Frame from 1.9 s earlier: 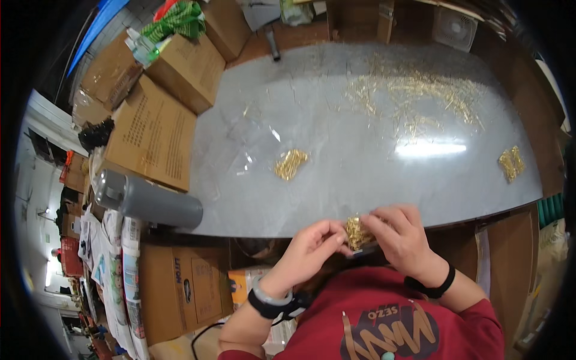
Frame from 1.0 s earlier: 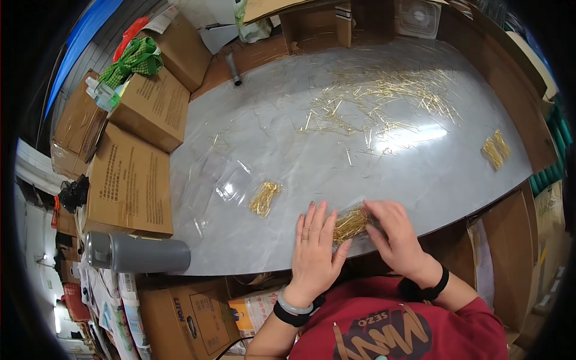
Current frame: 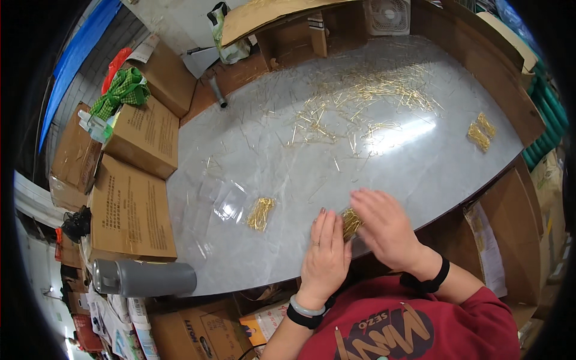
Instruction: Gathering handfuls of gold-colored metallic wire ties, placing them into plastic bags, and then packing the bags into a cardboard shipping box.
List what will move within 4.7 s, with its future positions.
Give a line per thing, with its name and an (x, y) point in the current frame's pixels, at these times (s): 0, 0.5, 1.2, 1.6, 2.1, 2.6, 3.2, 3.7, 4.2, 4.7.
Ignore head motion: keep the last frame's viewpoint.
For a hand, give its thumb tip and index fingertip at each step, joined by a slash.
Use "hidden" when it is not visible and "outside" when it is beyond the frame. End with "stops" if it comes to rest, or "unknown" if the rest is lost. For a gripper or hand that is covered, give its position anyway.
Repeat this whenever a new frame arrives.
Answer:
clear plastic pack of gold wire ties: (350, 222) (338, 235) (463, 157) (466, 142) (470, 146) stops
handful of gold wire ties: hidden hidden hidden hidden (358, 132) (350, 186) (359, 192) (350, 201) (348, 189) (358, 202)
left hand: (346, 242)/(338, 215) (341, 261)/(313, 213) (333, 256)/(305, 215) (339, 251)/(320, 215) (350, 247)/(334, 215) (355, 247)/(347, 222) (352, 239)/(332, 214) (349, 236)/(338, 203) (324, 235)/(309, 201) (359, 235)/(335, 197)
right hand: (358, 229)/(354, 205) (348, 254)/(341, 217) (460, 169)/(469, 150) (457, 150)/(473, 124) (347, 155)/(350, 121) (362, 220)/(349, 190) (363, 210)/(354, 184) (350, 211)/(347, 189) (353, 198)/(346, 186) (369, 213)/(369, 176)

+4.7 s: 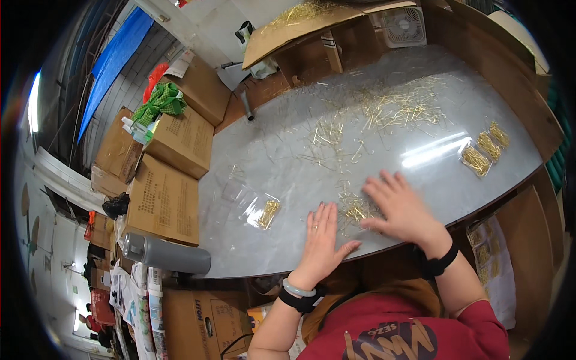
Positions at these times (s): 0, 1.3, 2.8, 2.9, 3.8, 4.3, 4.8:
handful of gold wire ties: (356, 211) (354, 216) (359, 223) (359, 223) (340, 226) (346, 224) (355, 221)
left hand: (355, 241)/(334, 204) (360, 230)/(337, 208) (358, 239)/(345, 208) (359, 238)/(346, 208) (333, 240)/(323, 216) (339, 243)/(329, 213) (346, 240)/(336, 208)
right hand: (364, 221)/(368, 187) (354, 159)/(345, 153) (372, 220)/(358, 201) (371, 224)/(357, 203) (349, 242)/(340, 217) (350, 235)/(344, 203) (375, 231)/(357, 200)

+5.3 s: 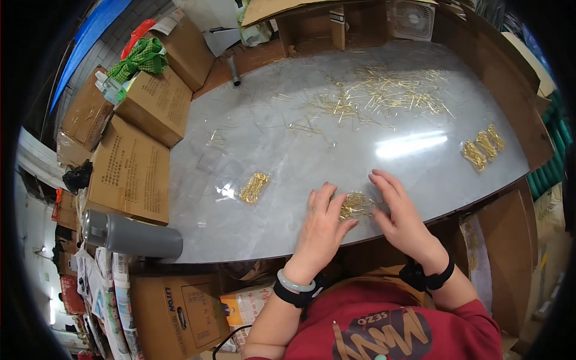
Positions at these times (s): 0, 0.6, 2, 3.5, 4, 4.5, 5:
handful of gold wire ties: (355, 205) (353, 203) (349, 206) (336, 209) (358, 205) (363, 206) (362, 208)
left hand: (350, 221)/(342, 193) (352, 224)/(345, 193) (348, 220)/(335, 179) (333, 221)/(326, 193) (349, 227)/(340, 186) (359, 220)/(354, 193) (356, 219)/(354, 193)
right hand: (372, 215)/(368, 180) (370, 212)/(356, 183) (358, 225)/(346, 186) (354, 218)/(342, 200) (376, 211)/(358, 176) (374, 219)/(360, 191) (379, 214)/(363, 185)

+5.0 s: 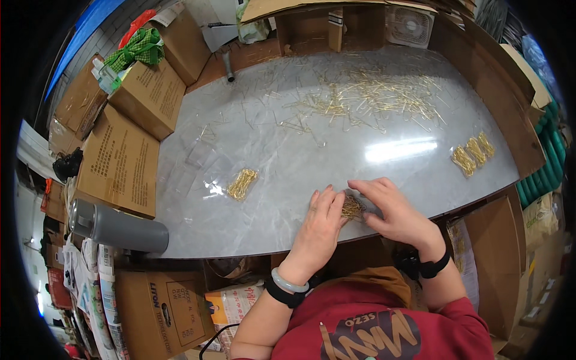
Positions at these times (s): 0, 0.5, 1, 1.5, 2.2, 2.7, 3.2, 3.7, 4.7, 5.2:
clear plastic pack of gold wire ties: (242, 184) (242, 184) (242, 184) (242, 184) (242, 184) (242, 184) (242, 184) (242, 184) (318, 271) (313, 278)
handful of gold wire ties: (350, 208) (349, 209) (351, 208) (342, 208) (334, 211) (328, 212) (330, 208) (330, 210) (324, 216) (315, 275)
left hand: (343, 219)/(342, 192) (338, 220)/(345, 201) (337, 220)/(338, 187) (336, 219)/(332, 180) (333, 218)/(330, 180) (314, 236)/(308, 224) (325, 222)/(323, 213) (277, 215)/(275, 211) (304, 276)/(306, 279) (306, 277)/(308, 280)
right hand: (366, 215)/(352, 185) (374, 212)/(369, 197) (358, 218)/(358, 186) (350, 220)/(341, 196) (346, 223)/(340, 192) (349, 215)/(339, 194) (351, 217)/(339, 198) (351, 217)/(340, 198) (344, 220)/(331, 203) (333, 276)/(320, 267)

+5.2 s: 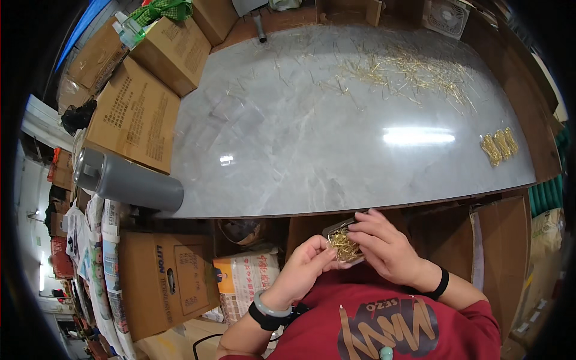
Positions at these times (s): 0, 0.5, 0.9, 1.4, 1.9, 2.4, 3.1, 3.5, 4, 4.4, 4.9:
clear plastic pack of gold wire ties: (344, 245) (355, 175) (372, 174) (366, 173) (364, 173) (360, 173) (364, 173) (369, 173) (366, 177) stops
left hand: (333, 244)/(334, 248) (340, 187)/(331, 166) (361, 193)/(355, 154) (357, 195)/(349, 161) (360, 195)/(355, 161) (360, 194)/(351, 159) (361, 194)/(356, 161) (359, 193)/(339, 157) (370, 199)/(353, 158) (369, 199)/(353, 159) (372, 203)/(357, 162)
right hand: (361, 246)/(351, 233) (371, 180)/(363, 157) (377, 208)/(389, 170) (381, 173)/(385, 151) (379, 171)/(380, 163) (369, 180)/(375, 169) (377, 159)/(372, 146) (391, 183)/(395, 185) (381, 177)/(389, 173) (382, 159)/(379, 150) (385, 192)/(379, 166)

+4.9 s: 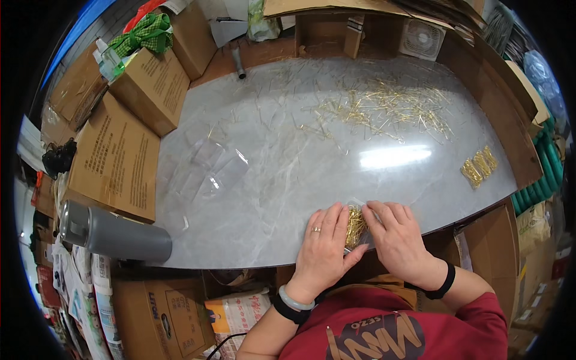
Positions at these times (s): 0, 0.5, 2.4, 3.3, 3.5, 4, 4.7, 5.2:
clear plastic pack of gold wire ties: (355, 226) (348, 231) (359, 219) (360, 220) (347, 229) (371, 208) (366, 207) (376, 207)
left hand: (361, 244)/(345, 208) (355, 254)/(332, 205) (353, 237)/(341, 204) (345, 232)/(349, 208) (341, 237)/(335, 202) (335, 232)/(326, 201) (338, 226)/(334, 199) (374, 226)/(369, 192)
right hand: (373, 233)/(366, 210) (346, 250)/(346, 238) (361, 237)/(359, 197) (372, 217)/(372, 201) (346, 246)/(353, 212) (360, 230)/(372, 199) (361, 213)/(361, 190) (382, 191)/(386, 167)

